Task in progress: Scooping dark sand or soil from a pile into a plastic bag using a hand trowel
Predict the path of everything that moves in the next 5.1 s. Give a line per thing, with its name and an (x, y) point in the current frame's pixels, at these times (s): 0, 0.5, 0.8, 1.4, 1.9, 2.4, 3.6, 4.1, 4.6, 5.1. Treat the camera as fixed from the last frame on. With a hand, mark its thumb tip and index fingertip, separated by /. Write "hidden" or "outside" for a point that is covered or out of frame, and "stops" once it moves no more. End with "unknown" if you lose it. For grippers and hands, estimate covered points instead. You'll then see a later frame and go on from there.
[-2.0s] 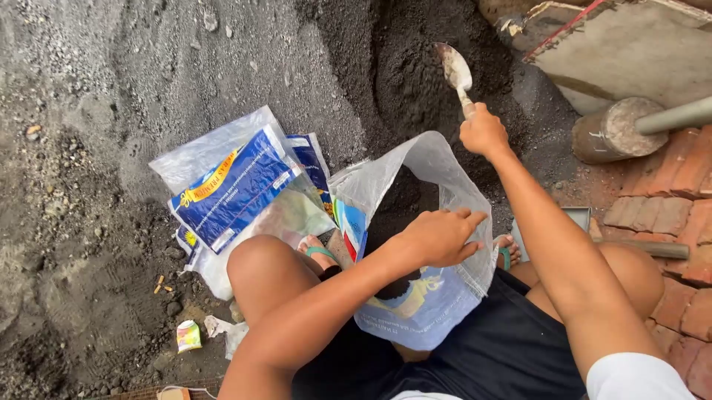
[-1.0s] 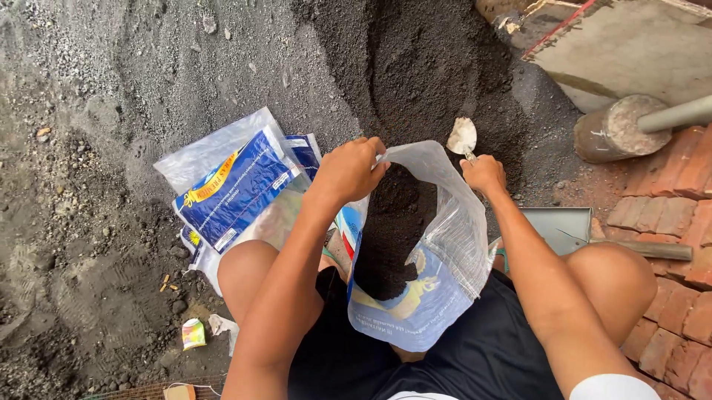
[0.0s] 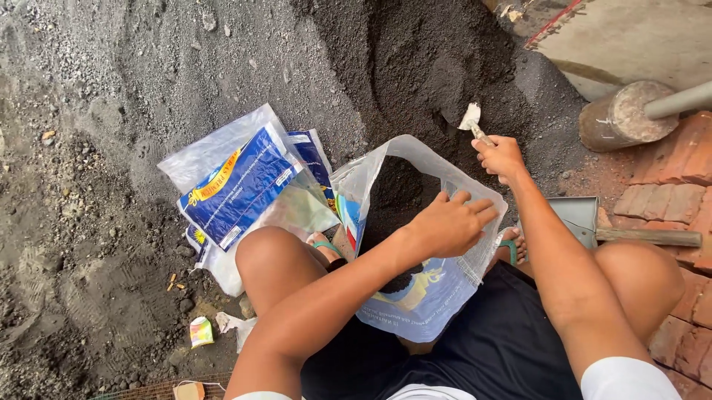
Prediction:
metal hand trowel with wooden handle: (471, 119) (489, 89) (498, 132) (468, 211) (434, 215) (482, 173) (459, 135) (459, 128) (457, 76) (482, 138)
left hand: (479, 233)/(489, 214) (419, 151)/(413, 113) (390, 177)/(364, 164) (380, 145)/(367, 162) (376, 150)/(366, 164) (378, 144)/(370, 153) (487, 194)/(474, 198) (423, 147)/(432, 119) (383, 180)/(368, 175) (382, 149)/(361, 169)
right hand: (476, 142)/(480, 141) (516, 132)/(514, 117) (547, 185)/(535, 180) (536, 240)/(520, 222) (490, 239)/(473, 222) (557, 205)/(540, 181) (458, 161)/(463, 163) (463, 152)/(467, 154) (473, 119)/(475, 108) (554, 189)/(532, 182)

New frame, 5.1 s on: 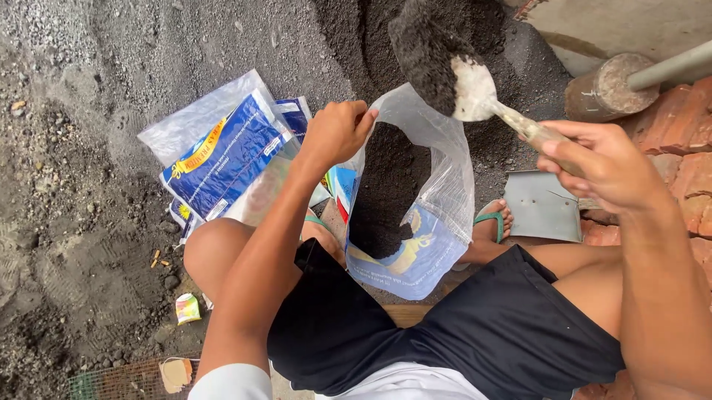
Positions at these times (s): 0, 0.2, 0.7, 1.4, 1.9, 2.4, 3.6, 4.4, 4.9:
metal hand trowel with wooden handle: (475, 96) (485, 136) (442, 169) (504, 74) (436, 80) (417, 62) (467, 68) (448, 189) (464, 154)
left hand: (375, 110)/(354, 131) (373, 108)/(354, 132) (378, 101)/(355, 126) (462, 148)/(423, 166) (469, 134)/(461, 137) (386, 114)/(382, 105) (390, 124)/(368, 108) (368, 110)/(349, 133) (374, 101)/(359, 117)
right hand: (545, 144)/(523, 139) (575, 182)/(549, 162) (496, 194)/(489, 174) (526, 103)/(529, 106) (441, 110)/(451, 108) (412, 87)/(416, 90) (499, 107)/(484, 108) (488, 219)/(478, 203) (533, 197)/(518, 167)

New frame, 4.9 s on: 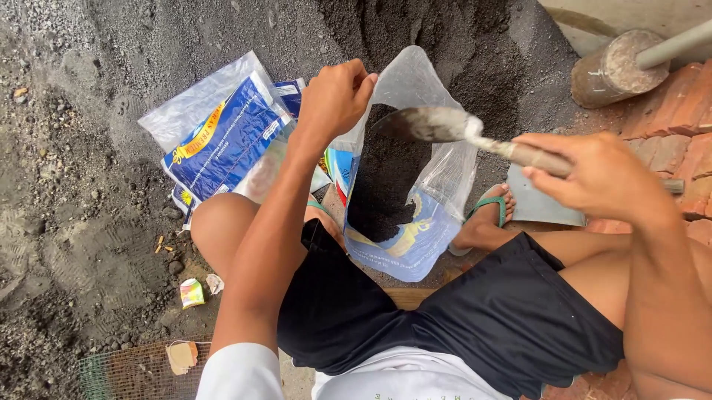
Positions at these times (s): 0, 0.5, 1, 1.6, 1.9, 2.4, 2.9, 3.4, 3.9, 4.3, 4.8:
metal hand trowel with wooden handle: (466, 130) (519, 35) (472, 78) (450, 70) (454, 67) (454, 17) (478, 42) (450, 147) (460, 123) (561, 4) (447, 59)
left hand: (374, 76)/(359, 93) (464, 112)/(422, 131) (473, 132)/(469, 132) (403, 65)/(397, 57) (436, 83)/(434, 80) (451, 141)/(465, 118) (378, 97)/(360, 96) (364, 63)/(349, 88) (371, 63)/(354, 87) (402, 63)/(390, 86) (471, 158)/(463, 155)
right hand: (536, 173)/(521, 142) (540, 83)/(539, 75) (478, 95)/(484, 100) (451, 82)/(448, 94) (457, 80)/(456, 92) (474, 49)/(471, 53) (537, 95)/(515, 89) (519, 174)/(498, 164) (523, 157)/(509, 130) (650, 56)/(635, 39) (461, 78)/(462, 84)

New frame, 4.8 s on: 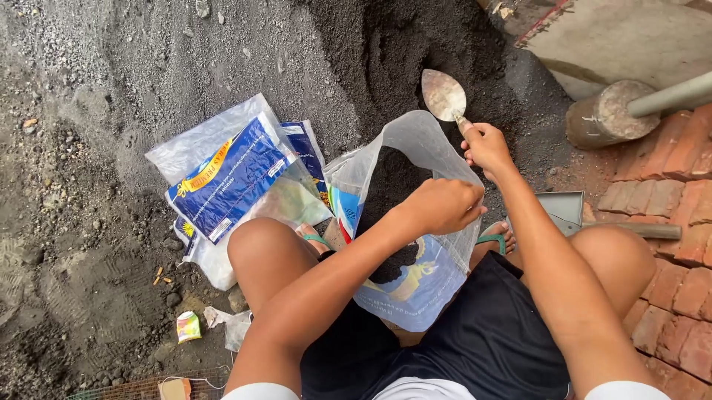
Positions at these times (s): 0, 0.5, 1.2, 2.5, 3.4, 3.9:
metal hand trowel with wooden handle: (451, 107) (433, 96) (437, 64) (430, 155) (358, 115) (389, 93)
open translucent and blue plastic bag of sand: (405, 222) (411, 221) (409, 223) (399, 256) (399, 232) (395, 226)
left hand: (477, 209)/(469, 205) (406, 126)/(408, 104) (395, 142)/(388, 132) (466, 225)/(478, 203) (348, 130)/(344, 136) (378, 114)/(378, 127)
right hand: (464, 125)/(466, 129) (437, 122)/(447, 128) (452, 95)/(454, 98) (472, 246)/(479, 205) (472, 150)/(469, 158) (437, 126)/(436, 129)

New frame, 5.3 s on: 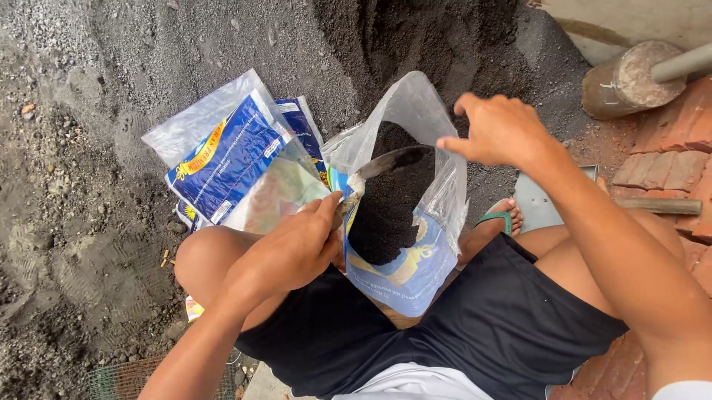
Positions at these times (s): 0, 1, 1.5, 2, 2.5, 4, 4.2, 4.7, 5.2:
metal hand trowel with wooden handle: (358, 181) (335, 154) (347, 71) (364, 73) (322, 68) (357, 65) (354, 73) (371, 65) (347, 66)
left hand: (336, 239)/(340, 195) (269, 174)/(252, 162) (328, 69)/(328, 81) (340, 75)/(346, 74) (257, 91)/(275, 78) (347, 66)/(341, 65) (340, 95)/(338, 92) (377, 86)/(363, 93) (324, 99)/(327, 105)
right hand: (445, 142)/(459, 112) (468, 136)/(464, 146) (454, 132)/(462, 150) (429, 119)/(448, 137) (472, 111)/(475, 126) (472, 147)/(469, 157) (471, 146)/(465, 155) (452, 136)/(456, 140) (460, 122)/(458, 134)

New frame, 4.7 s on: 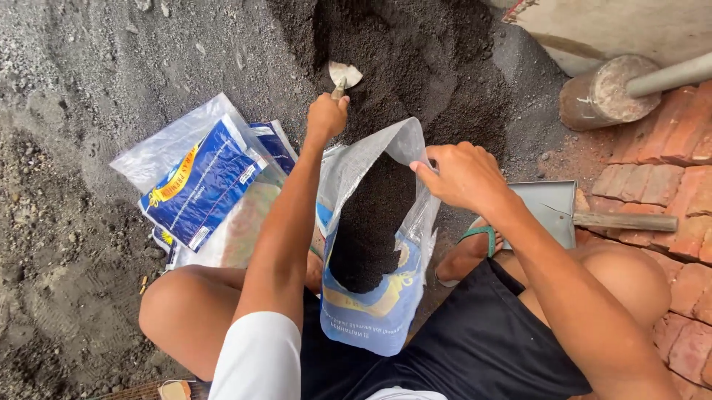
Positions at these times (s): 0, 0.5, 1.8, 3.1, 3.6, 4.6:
metal hand trowel with wooden handle: (344, 78) (313, 89) (321, 230) (331, 89) (353, 75) (283, 231)
left hand: (350, 99)/(337, 106) (291, 125)/(296, 129) (289, 291)/(282, 257) (332, 115)/(322, 111) (353, 98)/(348, 102) (235, 321)/(254, 298)
right hand: (422, 165)/(428, 166) (431, 147)/(430, 158) (427, 160)/(423, 112) (401, 146)/(405, 127) (388, 125)/(378, 119) (441, 142)/(444, 152)

